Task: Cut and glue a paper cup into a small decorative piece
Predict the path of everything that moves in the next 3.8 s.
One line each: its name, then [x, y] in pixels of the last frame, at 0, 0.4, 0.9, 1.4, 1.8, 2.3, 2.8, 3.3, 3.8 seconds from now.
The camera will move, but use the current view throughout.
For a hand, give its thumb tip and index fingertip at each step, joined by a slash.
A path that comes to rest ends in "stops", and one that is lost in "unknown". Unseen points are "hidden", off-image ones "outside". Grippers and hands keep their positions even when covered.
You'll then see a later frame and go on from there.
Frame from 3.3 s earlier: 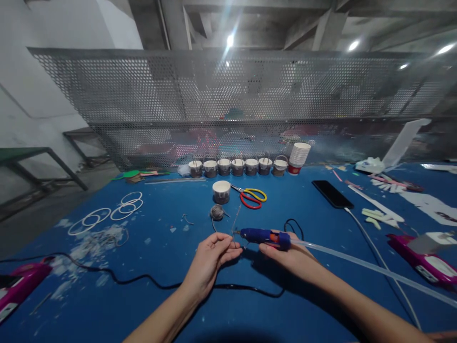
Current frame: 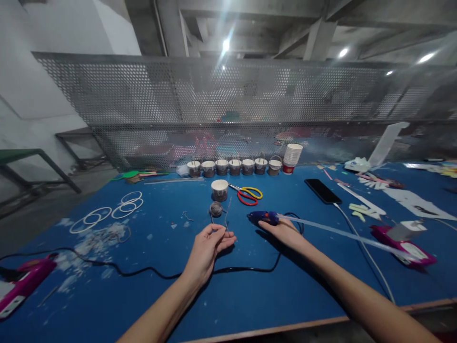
left hand: [229, 226]/[225, 231] [231, 227]/[227, 231] [231, 230]/[227, 232] [231, 230]/[227, 234] [230, 231]/[223, 238] [232, 232]/[230, 238] [233, 234]/[227, 240] [232, 233]/[231, 240] [233, 234]/[227, 240]
right hand: [260, 221]/[259, 223] [273, 246]/[276, 251] [230, 236]/[230, 239] [232, 237]/[233, 239] stops

